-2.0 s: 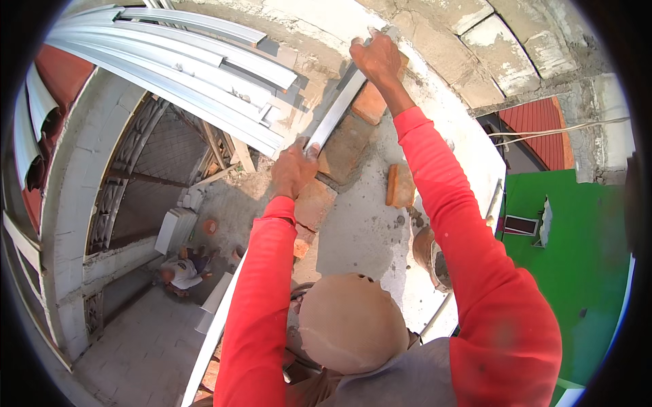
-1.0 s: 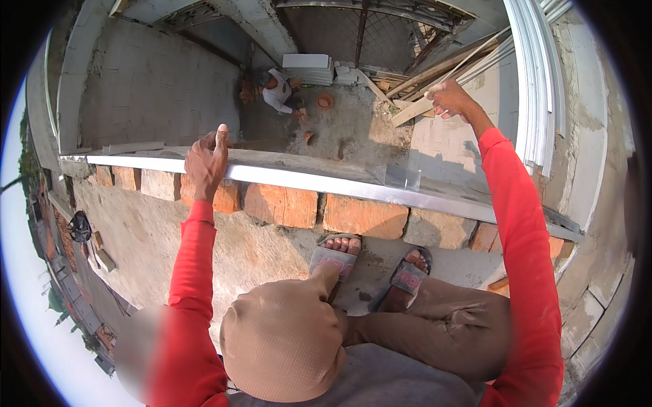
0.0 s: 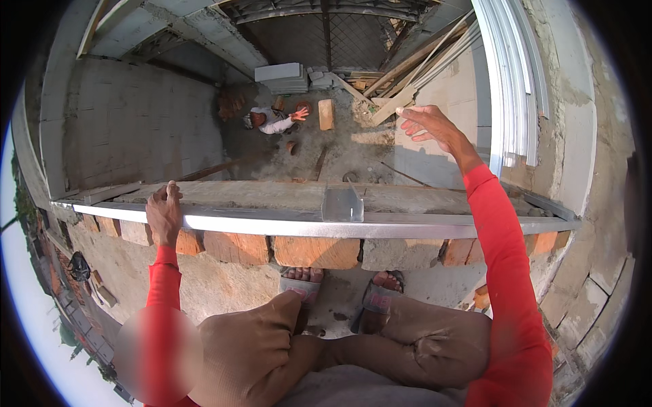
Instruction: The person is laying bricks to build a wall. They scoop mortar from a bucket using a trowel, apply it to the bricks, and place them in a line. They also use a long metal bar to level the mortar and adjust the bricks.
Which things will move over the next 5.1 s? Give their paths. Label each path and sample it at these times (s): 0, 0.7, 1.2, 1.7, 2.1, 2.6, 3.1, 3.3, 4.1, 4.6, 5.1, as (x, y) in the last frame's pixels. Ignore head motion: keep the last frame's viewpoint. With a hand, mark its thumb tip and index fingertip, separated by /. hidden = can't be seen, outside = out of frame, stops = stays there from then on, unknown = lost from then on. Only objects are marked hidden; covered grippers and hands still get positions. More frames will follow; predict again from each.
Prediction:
grey-brown brick: (326, 114) (534, 174) (499, 300) hidden hidden hidden hidden (496, 325) hidden hidden hidden
orange brick with mortar stains: hidden hidden hidden hidden (282, 140) (282, 140) (543, 244) (513, 296) (483, 315) stops
orange brick: hidden hidden hidden hidden hidden hidden hidden hidden hidden (299, 124) (337, 73)
left hand: (172, 181)/(175, 188) (168, 176)/(170, 180) (171, 171)/(170, 180) (173, 178)/(174, 186) (173, 181)/(176, 189) (172, 182)/(173, 189) (166, 173)/(165, 175) (170, 173)/(163, 171) (174, 177)/(175, 185) (174, 180)/(177, 191) (171, 181)/(175, 193)
right hand: (399, 113)/(403, 118) (552, 169)/(529, 136) (520, 291)/(515, 305) (455, 91)/(461, 78) (344, 99)/(353, 100) (408, 65)/(399, 85) (561, 235)/(563, 212) (522, 288)/(531, 283) (434, 104)/(437, 95) (368, 128)/(374, 128) (356, 44)/(347, 55)

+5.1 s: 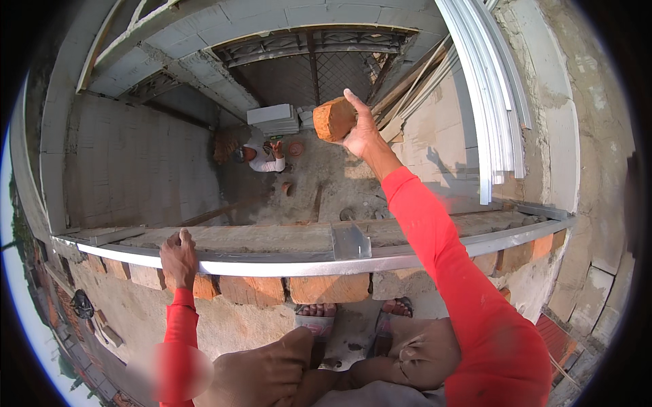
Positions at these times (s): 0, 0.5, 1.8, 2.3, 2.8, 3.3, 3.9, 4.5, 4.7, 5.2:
orange brick: (333, 119) (531, 230) hidden hidden hidden hidden hidden hidden (471, 295) (471, 295)
left hand: (182, 228)/(186, 239) (179, 220)/(173, 218) (192, 221)/(196, 226) (193, 221)/(197, 227) (196, 218)/(199, 225) (199, 221)/(201, 225) (188, 228)/(188, 235) (163, 226)/(166, 224) (155, 218)/(158, 219) (168, 227)/(170, 226)
right hand: (350, 92)/(341, 101) (541, 225)/(534, 190) (388, 100)/(390, 101) (457, 129)/(458, 133) (446, 121)/(447, 123) (436, 125)/(438, 129) (387, 133)/(390, 140) (335, 131)/(345, 126) (326, 131)/(335, 123) (340, 121)/(352, 111)

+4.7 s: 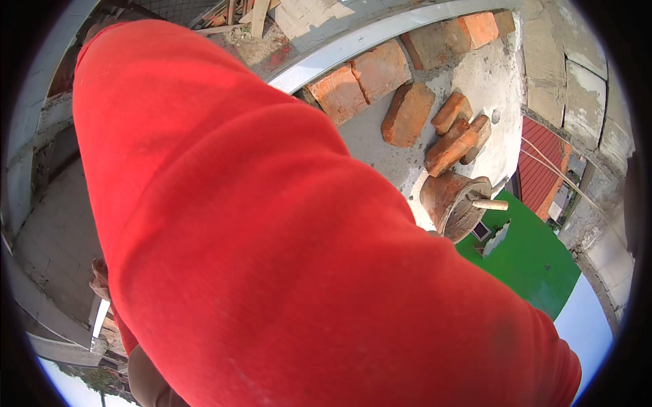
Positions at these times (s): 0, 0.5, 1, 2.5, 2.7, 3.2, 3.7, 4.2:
pale orange brick: hidden hidden hidden (474, 84) (432, 135) stops
dark mortar-covered brick: hidden hidden hidden hidden hidden hidden (143, 106) (131, 49)
left hand: (91, 266)/(95, 262) (98, 264)/(102, 260) (99, 258)/(107, 258) (100, 251)/(104, 254) (102, 252)/(105, 255) (100, 253)/(104, 255) (97, 257)/(108, 258) (97, 259)/(110, 261)
right hand: (99, 85)/(111, 65) (104, 65)/(115, 41) (186, 21)/(201, 17) (455, 83)/(452, 91) (450, 108)/(465, 115) outside (199, 45)/(214, 36) (122, 24)/(134, 25)

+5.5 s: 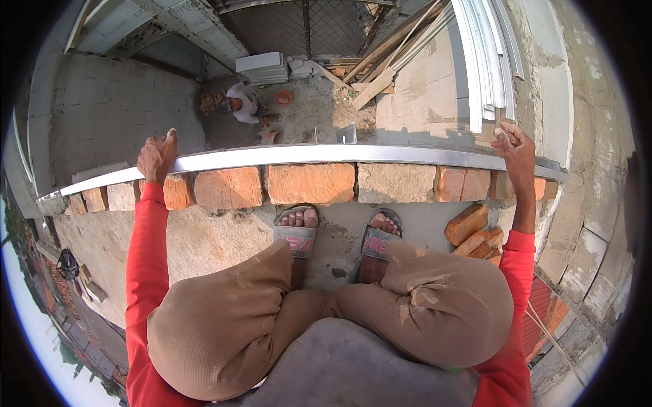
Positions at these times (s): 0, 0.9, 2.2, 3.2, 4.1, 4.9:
metal trowel with wooden handle: (492, 318) (492, 318) (492, 318) (492, 318) (466, 314) (528, 270)
orange brick with broken end: hidden (349, 59) (510, 238) stops
left hand: (169, 132)/(159, 141) (166, 132)/(167, 149) (166, 130)/(171, 132) (158, 125)/(160, 126) (359, 253)/(340, 263) (486, 187)/(495, 166)
right hand: (497, 131)/(499, 126) (379, 56)/(386, 69) (520, 240)/(518, 241) (409, 305)/(396, 297) (461, 328)/(467, 323) (501, 274)/(513, 265)

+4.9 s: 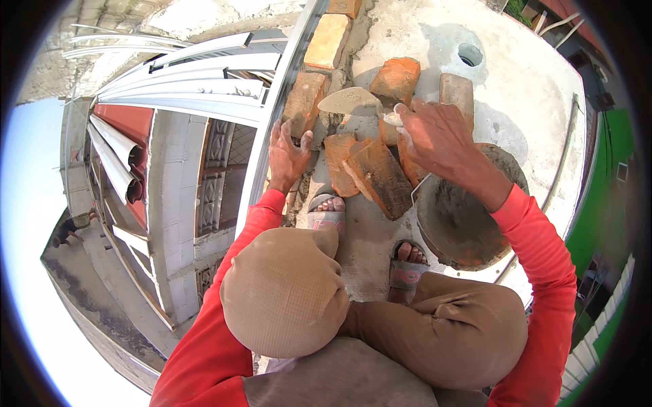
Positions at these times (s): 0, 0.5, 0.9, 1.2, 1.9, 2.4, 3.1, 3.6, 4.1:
metal trowel with wooden handle: (365, 106) (318, 86) (335, 51) (570, 184) (586, 195) (527, 144) (538, 158) (544, 164) (528, 162)
mortar bucket: (471, 209) (471, 209) (471, 209) (471, 209) (521, 125) (523, 134) (529, 145) (531, 155) (530, 152)
left hand: (309, 133)/(287, 119) (317, 134)/(298, 123) (314, 132)/(298, 119) (410, 147)/(410, 134) (532, 73)/(528, 70) (549, 97)/(544, 97) (564, 123)/(559, 118) (569, 133)/(563, 126) (560, 123)/(555, 117)
right hand: (413, 133)/(401, 107) (382, 121)/(376, 103) (411, 93)/(412, 68) (545, 224)/(544, 248) (559, 209)/(548, 221) (526, 183)/(527, 183) (530, 195)/(531, 193) (539, 190)/(540, 192) (517, 180)/(522, 184)

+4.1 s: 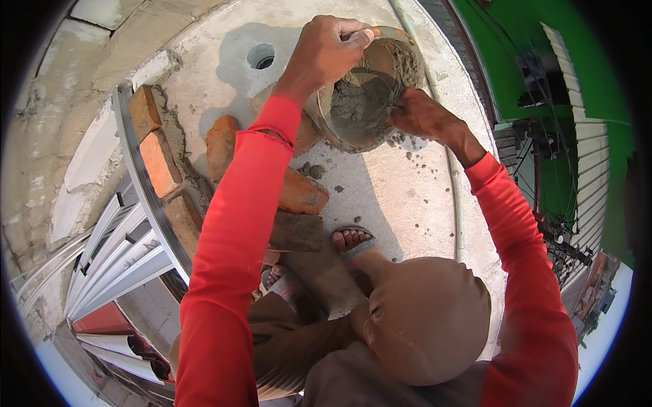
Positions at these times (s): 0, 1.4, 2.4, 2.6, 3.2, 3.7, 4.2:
metal trowel with wooden handle: (375, 100) (121, 85) outside (379, 22) (374, 69) (361, 105) (360, 74)
mortar bucket: (369, 90) (308, 59) (308, 59) (308, 59) (360, 80) (375, 89) (344, 57)
left hand: (370, 37)/(363, 33) (137, 151)/(146, 163) (137, 152)/(142, 164) (134, 129)/(129, 134) (346, 31)/(341, 36) (352, 41)/(327, 68) (275, 45)/(291, 51)
right hand: (385, 117)/(394, 113) (121, 103)/(129, 105) (316, 11)/(332, 11) (431, 47)/(432, 37) (405, 91)/(405, 89) (383, 117)/(388, 126) (388, 100)/(378, 115)

